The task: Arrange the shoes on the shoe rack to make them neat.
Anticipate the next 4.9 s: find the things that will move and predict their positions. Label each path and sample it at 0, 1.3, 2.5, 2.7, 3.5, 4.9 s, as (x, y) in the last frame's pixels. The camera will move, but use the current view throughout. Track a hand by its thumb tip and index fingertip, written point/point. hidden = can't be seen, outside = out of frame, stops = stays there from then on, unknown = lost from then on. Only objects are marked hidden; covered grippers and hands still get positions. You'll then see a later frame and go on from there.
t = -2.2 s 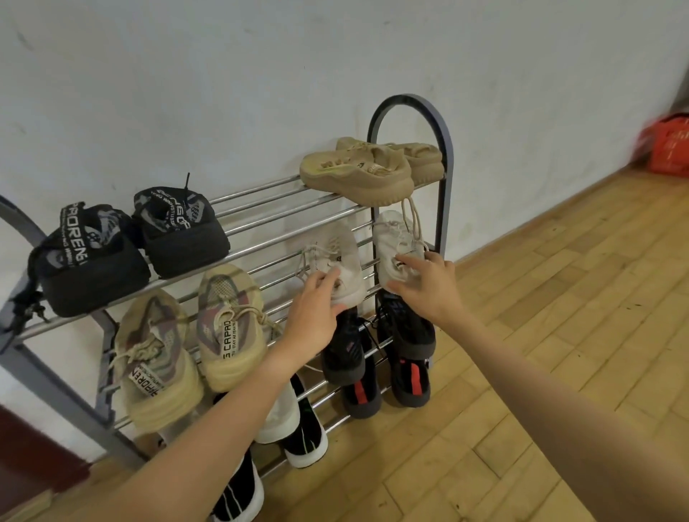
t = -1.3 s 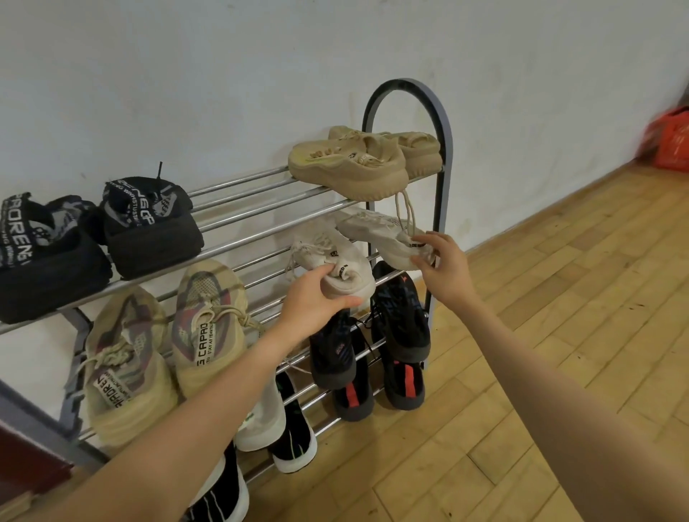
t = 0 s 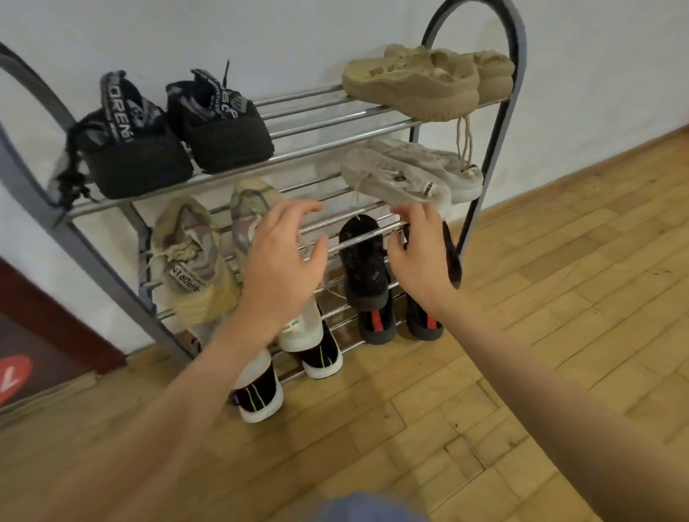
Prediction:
cream chunky sneaker: (194, 260) (173, 248) (177, 262) stops
cream chunky sneaker: (254, 215) (232, 232) (247, 247) stops
white sneaker with green stripe: (245, 361) (245, 361) (221, 327) (227, 332) (223, 318) (223, 322)
white sneaker with green stripe: (301, 323) (301, 323) (290, 300) (290, 301) (266, 300) (270, 298)
black sneaker with white sole: (258, 393) (258, 393) (258, 393) (258, 393) (258, 393) (258, 374)
black sneaker with white sole: (320, 353) (320, 353) (320, 353) (320, 353) (320, 353) (309, 338)
left hand: (327, 235)/(322, 203) (197, 306)/(185, 278) (265, 367)/(242, 339) (257, 369)/(245, 343) (249, 353)/(234, 330) (272, 405)/(259, 373)
right hand: (395, 232)/(394, 211) (245, 285)/(235, 254) (281, 343)/(290, 314) (282, 340)/(289, 321) (266, 332)/(273, 320) (307, 367)/(314, 329)

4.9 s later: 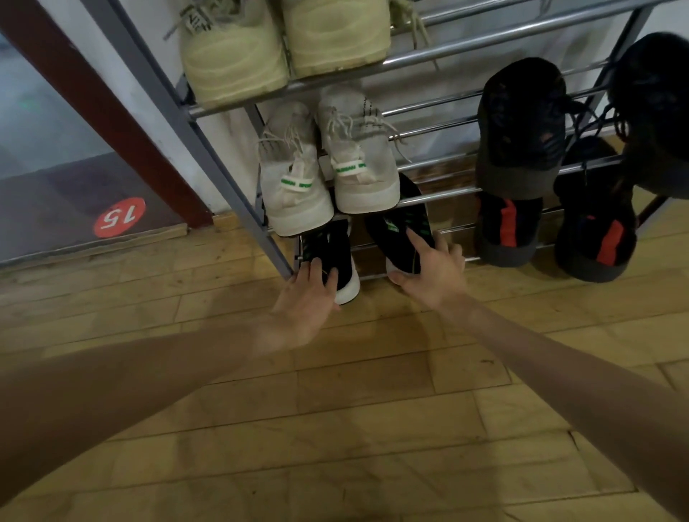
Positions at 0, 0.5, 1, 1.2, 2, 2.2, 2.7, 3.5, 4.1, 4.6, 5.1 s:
black sneaker with white sole: (329, 258) (325, 254) (325, 253) (327, 255) (342, 245) stops
black sneaker with white sole: (403, 231) (395, 236) (382, 242) (383, 245) (403, 226) stops
black sneaker with gray sole: (521, 127) (521, 127) (521, 127) (521, 127) (512, 123) (507, 124) (510, 132) (549, 109) (568, 108) stops
black sneaker with gray sole: (652, 113) (652, 113) (652, 113) (652, 113) (687, 116) (684, 111) (662, 74) (646, 91) (652, 85) stops
black sneaker with red tab: (507, 228) (507, 228) (507, 228) (507, 228) (507, 228) (507, 228) (507, 228) (507, 228) (507, 228) (518, 210) (516, 209)
black sneaker with red tab: (595, 221) (595, 221) (595, 221) (595, 221) (595, 221) (595, 221) (595, 221) (595, 221) (595, 221) (610, 216) (608, 214)
left hand: (340, 299)/(333, 260) (316, 294)/(318, 259) (329, 288)/(330, 252) (330, 293)/(330, 257) (554, 190)/(541, 112) (544, 194)/(554, 120) (536, 192)/(546, 137) (621, 154)/(604, 126) (624, 162)/(639, 101) (516, 277)/(515, 225) (514, 273)/(512, 243)
right hand: (391, 268)/(412, 224) (389, 267)/(411, 241) (374, 271)/(392, 236) (394, 279)/(398, 237) (611, 172)/outside (638, 158)/(688, 120) (651, 112)/(676, 88) outside outside (568, 254)/(615, 217) (571, 261)/(601, 234)

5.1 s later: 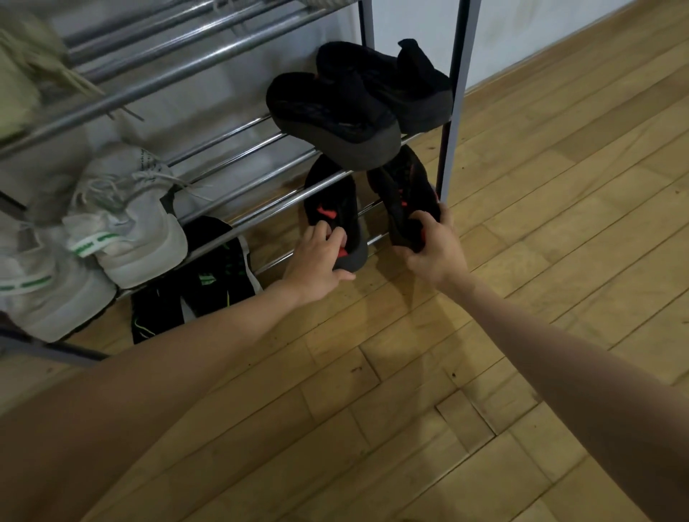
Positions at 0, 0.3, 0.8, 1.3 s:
black sneaker with red tab: (407, 197) (393, 202) (393, 191) (400, 189)
left hand: (353, 275)/(342, 247) (359, 270)/(340, 252) (351, 277)/(342, 248) (369, 258)/(361, 239)
right hand: (395, 247)/(410, 215) (396, 249)/(401, 219) (400, 226)/(399, 195) (424, 222)/(416, 198)

